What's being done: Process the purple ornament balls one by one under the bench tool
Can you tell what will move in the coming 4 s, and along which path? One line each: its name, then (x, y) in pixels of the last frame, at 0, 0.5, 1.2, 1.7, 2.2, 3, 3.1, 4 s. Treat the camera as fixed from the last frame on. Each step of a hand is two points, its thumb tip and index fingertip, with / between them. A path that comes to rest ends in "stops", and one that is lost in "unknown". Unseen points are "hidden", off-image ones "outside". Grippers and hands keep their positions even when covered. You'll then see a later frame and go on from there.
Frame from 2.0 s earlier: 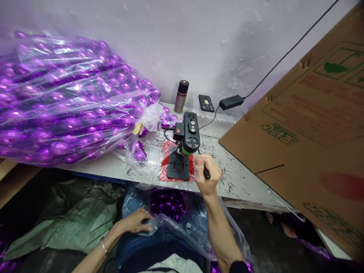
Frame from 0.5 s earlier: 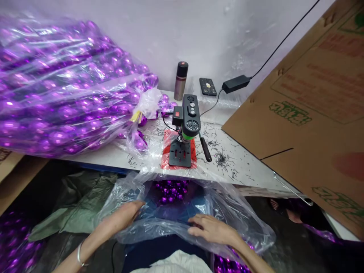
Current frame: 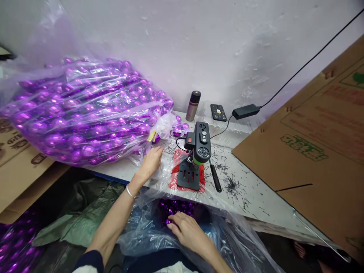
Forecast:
black drill press lever: (216, 178) (216, 178) (216, 178) (216, 178) (216, 178) (216, 178) (216, 178) (209, 184)
purple ornament ball: hidden (150, 150) (181, 185) (179, 175) (185, 167) (191, 172) stops
left hand: (158, 155)/(163, 153) (153, 154)/(153, 144) (177, 183)/(181, 176) (178, 174)/(179, 171) (188, 171)/(183, 162) (194, 178)/(188, 166) stops
right hand: (170, 225)/(166, 221) (165, 233)/(163, 229) (179, 193)/(186, 178) (188, 188)/(183, 185) (179, 208)/(173, 208) (207, 186)/(223, 170) (203, 182)/(213, 166) (206, 185)/(199, 186)

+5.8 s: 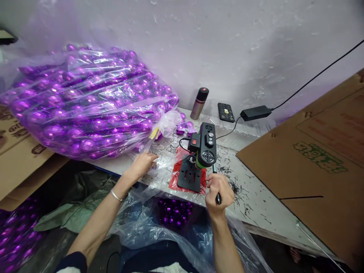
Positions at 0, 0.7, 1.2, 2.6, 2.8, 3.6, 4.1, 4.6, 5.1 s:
black drill press lever: (217, 190) (217, 190) (224, 187) (212, 192) (211, 192) (211, 188) (218, 187) (211, 189) (222, 186)
purple ornament ball: (151, 160) (170, 162) (185, 170) (193, 172) stops
left hand: (154, 161)/(158, 160) (165, 155)/(171, 159) (185, 170)/(184, 164) (197, 179)/(193, 166) stops
right hand: (214, 181)/(207, 190) (214, 181)/(206, 189) (220, 172)/(213, 185) (211, 188)/(202, 189) (211, 189)/(202, 190) (210, 187)/(201, 188) (217, 179)/(207, 185) (210, 186)/(201, 189) (218, 178)/(209, 187)

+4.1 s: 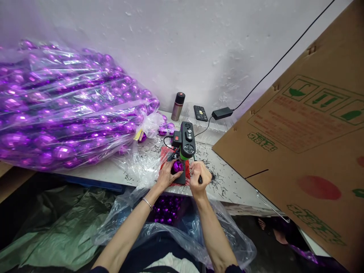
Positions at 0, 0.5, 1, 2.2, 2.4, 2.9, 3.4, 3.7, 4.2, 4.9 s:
purple ornament ball: hidden hidden hidden hidden (144, 139) (154, 155) (172, 165) (178, 167) stops
left hand: (181, 172)/(177, 160) (181, 171)/(177, 161) (182, 172)/(177, 161) (149, 135)/(147, 131) (152, 140)/(148, 132) (150, 150)/(156, 150) (174, 168)/(170, 161) (180, 171)/(176, 161) stops
right hand: (197, 167)/(190, 174) (192, 175)/(186, 179) (198, 166)/(192, 175) (195, 168)/(189, 176) (195, 168)/(188, 176) (196, 166)/(190, 175) (197, 164)/(191, 172) (197, 165)/(191, 173) (194, 172)/(188, 179) (194, 177)/(187, 180)

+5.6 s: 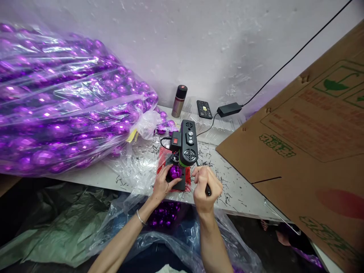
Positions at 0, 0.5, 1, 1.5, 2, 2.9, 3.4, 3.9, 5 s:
black drill press lever: (206, 184) (200, 188) (199, 190) (201, 187) (206, 182) (203, 186) (198, 189) (194, 191) (194, 189)
purple ornament ball: hidden hidden (154, 134) (152, 162) (160, 162) (174, 170) stops
left hand: (180, 180)/(174, 166) (161, 171)/(165, 163) (159, 137)/(156, 132) (148, 159)/(151, 159) (156, 159)/(157, 157) (179, 176)/(172, 164) (180, 179)/(175, 164) stops
right hand: (202, 173)/(194, 186) (197, 179)/(190, 189) (197, 179)/(189, 189) (197, 178)/(190, 187) (201, 170)/(195, 185) (199, 174)/(192, 186) (196, 180)/(188, 189) (193, 185)/(186, 191) (194, 184)/(187, 190)

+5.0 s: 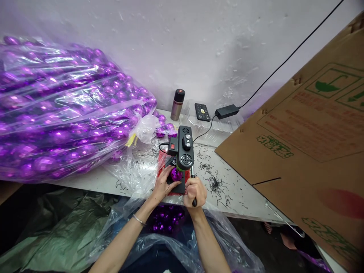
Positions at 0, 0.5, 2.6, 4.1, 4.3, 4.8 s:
black drill press lever: (194, 192) (200, 191) (201, 187) stops
large bag of purple ornaments: (68, 111) (68, 111) (56, 112) (65, 118) stops
purple ornament ball: (176, 174) (177, 208) hidden hidden hidden hidden
left hand: (180, 182)/(175, 168) (179, 220)/(176, 196) (76, 146)/(54, 143) (140, 182)/(142, 170) (153, 170)/(159, 162) (153, 165)/(150, 153)
right hand: (193, 187)/(186, 194) (196, 179)/(189, 191) (137, 147)/(134, 149) (149, 204)/(149, 189) (157, 217)/(153, 203) (166, 226)/(160, 215)

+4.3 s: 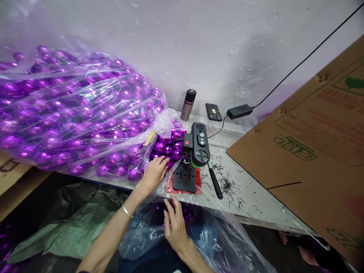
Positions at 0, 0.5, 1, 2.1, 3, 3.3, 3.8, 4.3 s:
black drill press lever: (216, 184) (216, 184) (216, 184) (216, 184) (208, 190) (207, 191) (200, 192) (215, 188)
purple ornament ball: hidden (158, 157) (175, 176) (186, 173) (187, 174) (187, 174) (187, 174) (185, 182)
left hand: (164, 168)/(169, 160) (164, 162)/(162, 150) (175, 174)/(173, 171) (190, 179)/(184, 165) (191, 180)/(185, 167) (191, 180)/(185, 167) (190, 180)/(185, 167) (191, 195)/(184, 175)
right hand: (167, 213)/(164, 199) (177, 222)/(170, 211) (175, 225)/(169, 214) (201, 198)/(222, 177) (207, 187)/(199, 193) (206, 189)/(197, 194) (201, 191)/(195, 193) (212, 177)/(204, 188)

